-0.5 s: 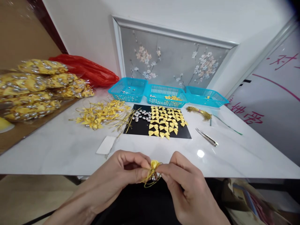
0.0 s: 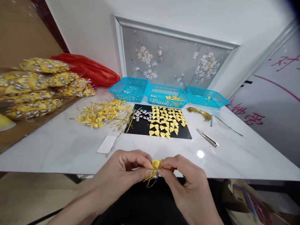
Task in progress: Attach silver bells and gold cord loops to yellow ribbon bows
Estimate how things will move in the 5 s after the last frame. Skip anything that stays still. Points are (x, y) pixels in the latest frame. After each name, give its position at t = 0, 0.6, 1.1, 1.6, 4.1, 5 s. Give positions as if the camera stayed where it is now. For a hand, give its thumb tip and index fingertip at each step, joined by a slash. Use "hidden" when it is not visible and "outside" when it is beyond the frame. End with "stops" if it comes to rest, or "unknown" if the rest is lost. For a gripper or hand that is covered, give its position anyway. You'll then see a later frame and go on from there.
yellow ribbon bow with silver bell and gold cord loop: (155, 168) (154, 163) (153, 159) (150, 155) (152, 160) (158, 167)
needle with yellow thread: (150, 182) (145, 176) (152, 169) (150, 167) (167, 201) (155, 184)
left hand: (155, 171)/(156, 177) (148, 160)/(155, 168) (145, 157)/(152, 165) (145, 156)/(149, 163) (148, 161)/(152, 167) (148, 160)/(158, 168)
right hand: (163, 168)/(158, 173) (166, 164)/(158, 169) (162, 166)/(154, 170) (159, 169)/(152, 170) (187, 176)/(179, 165) (160, 160)/(162, 173)

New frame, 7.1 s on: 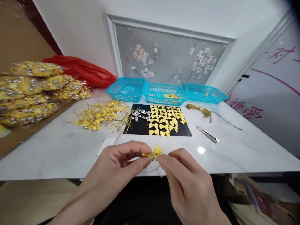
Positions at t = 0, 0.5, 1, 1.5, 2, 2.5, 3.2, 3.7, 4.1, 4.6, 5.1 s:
needle with yellow thread: (159, 171) (159, 167) (161, 175) (160, 175) (160, 173) (165, 176) (154, 176) (161, 164) (161, 170) (161, 166) (159, 163)
left hand: (151, 157)/(154, 154) (151, 157)/(151, 157) (151, 159)/(154, 160) (146, 157)/(154, 159) (147, 156)/(156, 159) (157, 159)/(157, 172) (156, 153)/(154, 160) (157, 152)/(154, 159) (159, 152)/(156, 159) (158, 153)/(152, 161) (158, 156)/(148, 164)
right hand: (169, 164)/(153, 160) (167, 165)/(155, 167) (178, 156)/(171, 147) (165, 155)/(165, 165) (167, 157)/(162, 164) (167, 156)/(166, 167) (165, 171)/(153, 170) (169, 165)/(158, 158) (168, 167)/(157, 160) (171, 159)/(157, 157) (166, 156)/(156, 160)

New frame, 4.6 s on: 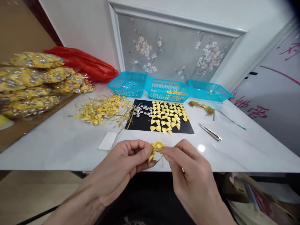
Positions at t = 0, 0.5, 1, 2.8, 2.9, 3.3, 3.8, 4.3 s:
yellow ribbon bow with silver bell and gold cord loop: (156, 149) (155, 150) (155, 152) (148, 147) (151, 149) (156, 152) stops
needle with yellow thread: (163, 162) (160, 159) (158, 158) hidden (183, 188) hidden hidden hidden
left hand: (160, 149)/(154, 157) (160, 152)/(149, 159) (158, 152)/(149, 161) (143, 146)/(145, 151) (145, 148)/(146, 156) (146, 152)/(154, 158) (150, 150)/(155, 150) (149, 150)/(159, 152)
right hand: (173, 155)/(159, 153) (168, 152)/(158, 155) (166, 155)/(156, 158) unknown

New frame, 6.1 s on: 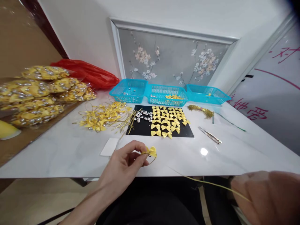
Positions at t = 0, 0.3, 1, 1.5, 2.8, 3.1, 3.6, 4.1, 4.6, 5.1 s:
yellow ribbon bow with silver bell and gold cord loop: (151, 153) (154, 154) (155, 152) (154, 155) (153, 166) (157, 157) (156, 156) (159, 158) (163, 163) (151, 154)
needle with yellow thread: hidden hidden (145, 192) (154, 179) (150, 182) (164, 149) (187, 140) (192, 137) (194, 138) (264, 130)
left hand: (147, 153)/(146, 155) (148, 158)/(155, 161) (161, 163)/(161, 167) (156, 157)/(153, 169) (154, 157)/(155, 165) (154, 154)/(152, 163) (150, 150)/(146, 162) (156, 162)/(151, 150) (167, 158)/(164, 167) (152, 151)/(151, 157)

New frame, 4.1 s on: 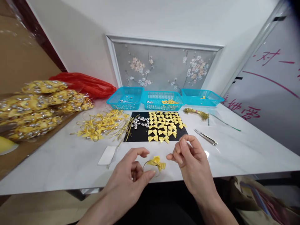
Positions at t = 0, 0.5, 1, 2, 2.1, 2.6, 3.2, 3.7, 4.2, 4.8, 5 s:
yellow ribbon bow with silver bell and gold cord loop: (156, 164) (160, 168) (148, 161) (157, 166) (159, 166) (155, 164) (156, 164) (155, 166) (155, 167) (153, 161) (153, 161)
metal thread snips: (206, 137) (206, 137) (206, 137) (202, 134) (191, 138) (165, 172) (165, 169) (164, 170) (164, 167) (198, 134) (203, 143)
needle with yellow thread: (186, 141) (185, 143) (241, 133) hidden hidden hidden hidden hidden hidden (160, 186) (160, 186)
left hand: (154, 169)/(149, 157) (164, 163)/(161, 173) (149, 157)/(149, 163) (156, 166)/(157, 160) (158, 166)/(160, 163) (151, 164)/(154, 160) (153, 164)/(155, 159) (153, 166)/(155, 160) (153, 166)/(155, 160) (153, 159)/(150, 145) (154, 159)/(151, 145)
right hand: (181, 139)/(180, 143) (182, 140)/(180, 146) (244, 133)/(249, 135) (209, 141)/(202, 137) (201, 145)/(193, 142) (173, 177)/(165, 176) (173, 172)/(168, 179) (172, 172)/(165, 180) (171, 170)/(168, 183) (201, 138)/(199, 136) (198, 139)/(195, 134)

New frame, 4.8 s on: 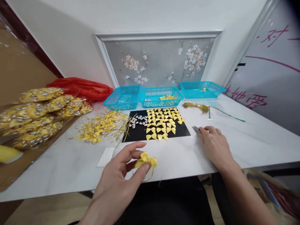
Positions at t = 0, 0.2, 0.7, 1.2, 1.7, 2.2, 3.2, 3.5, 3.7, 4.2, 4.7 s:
yellow ribbon bow with silver bell and gold cord loop: (147, 162) (147, 162) (151, 166) (151, 167) (141, 167) (128, 182) (90, 158) (52, 145) (67, 149) (69, 146) (72, 143)
metal thread snips: (197, 129) (203, 138) stops
left hand: (147, 160)/(144, 146) (148, 160)/(145, 146) (139, 168)/(148, 154) (150, 189)/(154, 159) (139, 169)/(144, 157) (117, 184)/(124, 188) (94, 161)/(91, 150) (54, 143)/(55, 141) (69, 144)/(70, 141) unknown
right hand: (200, 133)/(198, 131) (196, 135)/(193, 130) (157, 159)/(156, 171) (171, 162)/(160, 155) (161, 173)/(152, 182) (149, 185)/(132, 196) (137, 184)/(129, 183) (148, 182)/(143, 179) unknown

